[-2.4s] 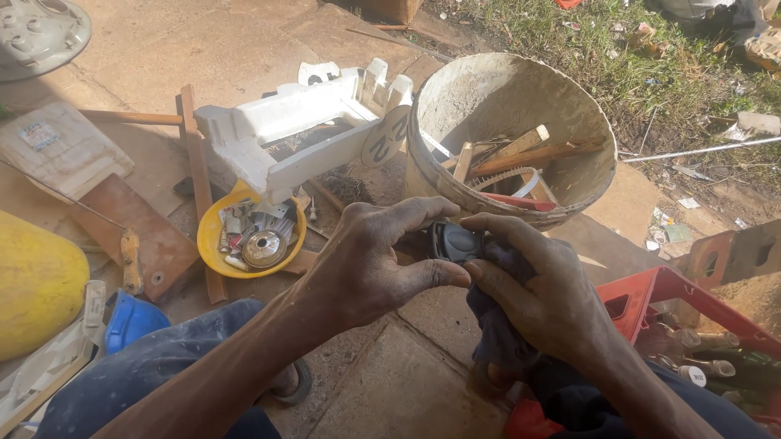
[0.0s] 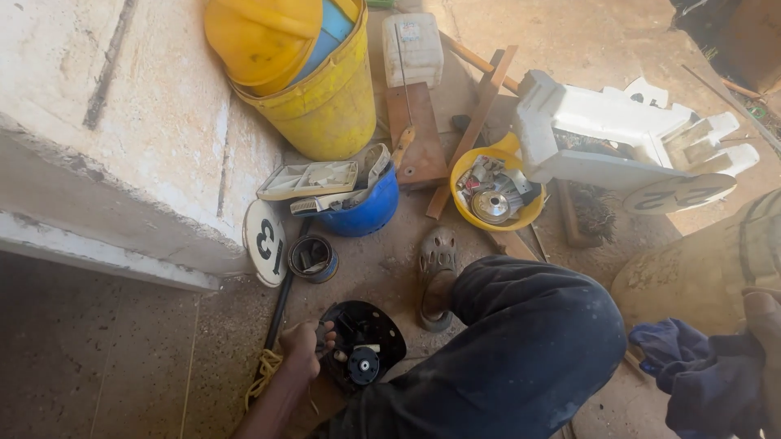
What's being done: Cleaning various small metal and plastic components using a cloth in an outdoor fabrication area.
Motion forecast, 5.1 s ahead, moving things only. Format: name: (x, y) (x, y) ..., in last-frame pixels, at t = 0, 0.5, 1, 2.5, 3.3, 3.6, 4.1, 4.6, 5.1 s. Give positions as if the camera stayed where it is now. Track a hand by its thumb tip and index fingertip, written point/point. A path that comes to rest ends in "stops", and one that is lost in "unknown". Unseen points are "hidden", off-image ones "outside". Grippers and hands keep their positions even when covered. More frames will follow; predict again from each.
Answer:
dark blue cloth: hidden (738, 373) outside outside outside outside outside (756, 391) (751, 400)
small dark component: (325, 339) (352, 321) hidden hidden hidden hidden hidden hidden hidden
dirty white bucket of wood scraps: (714, 268) (714, 268) outside outside outside outside outside stops
left hand: (315, 320)/(322, 317) (350, 311)/(349, 309) (544, 219)/(557, 209) (682, 393)/(717, 386) (709, 362)/(760, 354) (759, 343)/outside outside outside outside

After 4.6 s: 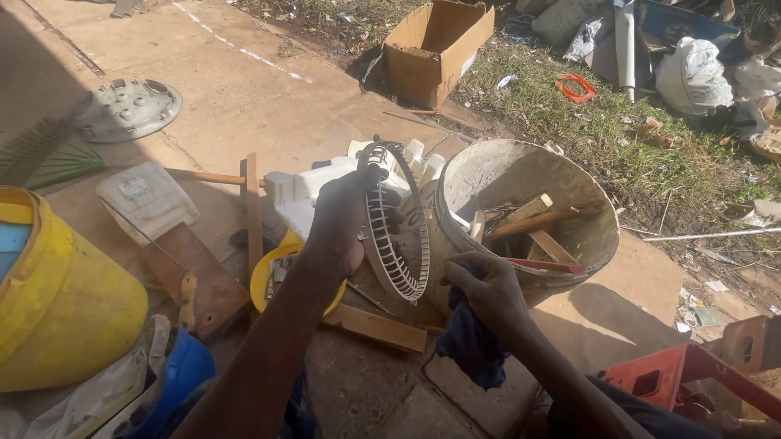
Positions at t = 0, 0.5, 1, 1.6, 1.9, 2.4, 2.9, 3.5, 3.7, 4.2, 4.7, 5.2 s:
dark blue cloth: (473, 341) (453, 368) (488, 287) (483, 270) (503, 252) (485, 279) (506, 268) (483, 265) (471, 286) (480, 283) (464, 295) (503, 258)
white slotted plastic ring: (398, 222) (436, 225) (453, 243) (450, 212) (443, 271) (453, 264) (450, 273) (440, 273) (441, 273) (449, 277) (435, 268) (397, 247)
left hand: (372, 166)/(382, 177) (396, 177)/(416, 198) (484, 289)/(462, 280) (462, 248)/(455, 247) (471, 276)/(460, 270) (472, 278)/(468, 260) (485, 284)/(466, 272) (465, 273)/(451, 268) (466, 278)/(453, 272) (471, 287)/(460, 274) (457, 266)/(448, 263) (435, 275)/(445, 266)
right hand: (443, 269)/(439, 264) (412, 297)/(411, 286) (502, 201)/(486, 217) (483, 240)/(478, 244) (509, 222)/(512, 215) (484, 236)/(468, 260) (492, 234)/(499, 245) (541, 221)/(471, 229) (482, 243)/(458, 243) (465, 256)/(472, 265) (457, 258)/(447, 258) (480, 248)/(484, 236)

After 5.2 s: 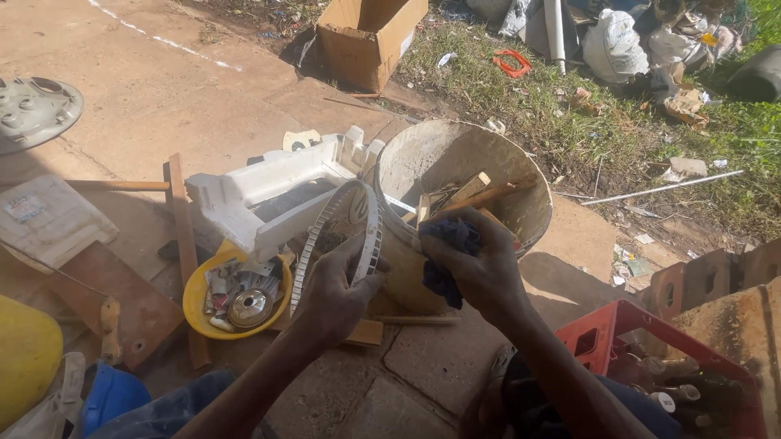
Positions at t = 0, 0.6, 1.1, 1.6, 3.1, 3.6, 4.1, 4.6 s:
dark blue cloth: (447, 254) (446, 209) (462, 217) (426, 231) (467, 201) (448, 250) (423, 253) (449, 250)
white slotted plastic ring: (337, 250) (384, 250) (391, 253) (357, 253) (385, 238) (325, 205) (320, 203) (341, 215)
left hand: (379, 277)/(390, 265) (392, 289)/(398, 263) (391, 297)/(392, 264) (382, 295)/(393, 233) (369, 302)/(408, 270) (290, 175)/(309, 175) (250, 174)/(242, 180) (264, 208)/(259, 199)
right hand: (422, 246)/(427, 232) (429, 208)/(438, 196) (445, 209)/(451, 206) (409, 239)/(417, 233) (458, 197)/(459, 189) (431, 227)/(431, 222) (414, 212)/(405, 226) (433, 210)/(424, 228)

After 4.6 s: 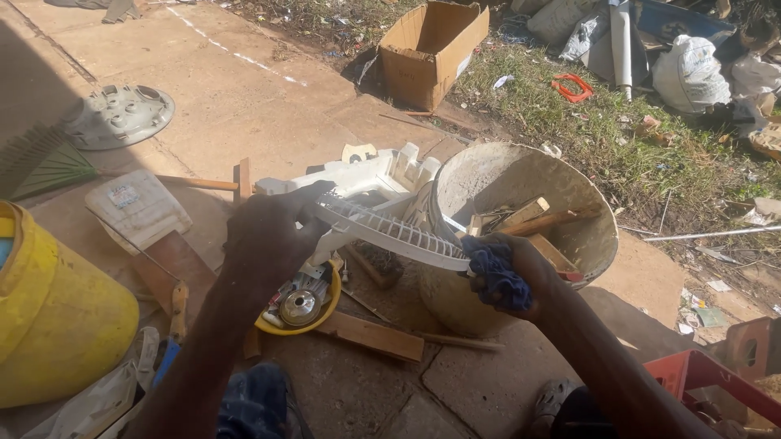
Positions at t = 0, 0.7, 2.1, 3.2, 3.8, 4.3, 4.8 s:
dark blue cloth: (497, 273) (510, 251) (495, 250) (538, 239) (466, 286) (474, 276) (456, 274)
white slotted plastic ring: (390, 232) (401, 249) (407, 248) (358, 175) (376, 160) (406, 152) (191, 137)
left hand: (320, 221)/(315, 213) (348, 238)/(351, 212) (313, 203)/(315, 235) (287, 172)/(305, 179) (306, 164)/(318, 172) (304, 158)/(333, 162) (255, 164)/(246, 147)
right hand: (481, 231)/(471, 249) (479, 225)/(485, 225) (473, 228)/(473, 222) (541, 211)/(528, 210) (448, 253)/(449, 262) (466, 232)/(458, 245) (441, 238)/(437, 249)

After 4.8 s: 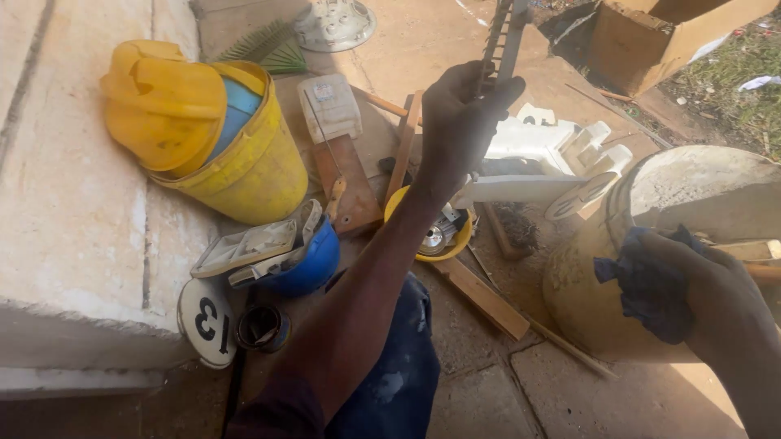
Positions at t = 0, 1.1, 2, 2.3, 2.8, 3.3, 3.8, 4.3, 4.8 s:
dark blue cloth: (653, 283) (624, 294) (616, 297) (605, 301) (606, 303) (604, 296) (603, 302) stops
white slotted plastic ring: (503, 43) (244, 253) (279, 247) stops
blue hard hat: (305, 262) (305, 262) (315, 263) (315, 279) (304, 279) stops
cream flat plastic cover: (264, 268) (264, 268) (264, 268) (264, 268) (286, 286) (249, 267) (216, 242) (195, 291) hidden
left hand: (513, 92)/(502, 75) (272, 261)/(257, 245) (332, 313)/(331, 303) (337, 324)/(338, 321) (298, 340)/(267, 300) (260, 319)/(234, 296) (225, 276)/(197, 276) (262, 262)/(243, 258) (332, 309)/(328, 307)
right hand: (655, 237)/(638, 249) (610, 260)/(607, 259) (600, 268)/(608, 260) (588, 273)/(597, 260) (590, 274)/(599, 257) (585, 268)/(593, 253) (585, 275)/(594, 260) stops

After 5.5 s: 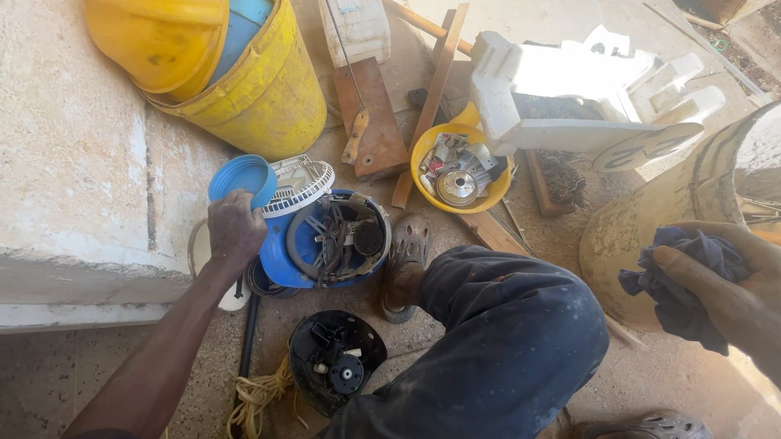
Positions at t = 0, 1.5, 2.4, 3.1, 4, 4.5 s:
dark blue cloth: (683, 287) (680, 286) outside (760, 276) outside outside
black round part with metal bearing: (367, 238) (374, 218) outside outside outside outside
left hand: (257, 213)/(254, 199) (358, 239)/(336, 204) outside (741, 204)/(754, 242) (737, 169)/(770, 186) (729, 204)/(724, 175)
right hand: (665, 258)/(673, 234) (658, 268)/(666, 242) outside (718, 271)/outside outside (736, 273)/outside

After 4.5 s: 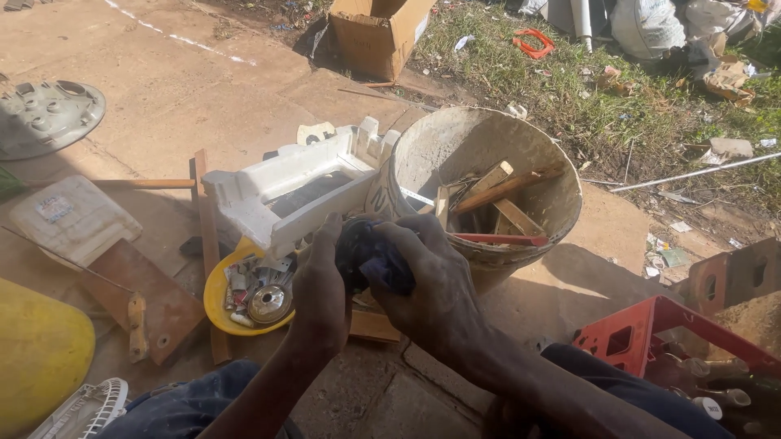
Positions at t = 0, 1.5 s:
dark blue cloth: (382, 262) (447, 248)
left hand: (344, 239)/(344, 215) (359, 260)/(338, 217)
right hand: (372, 283)/(375, 233) (427, 224)/(431, 225)

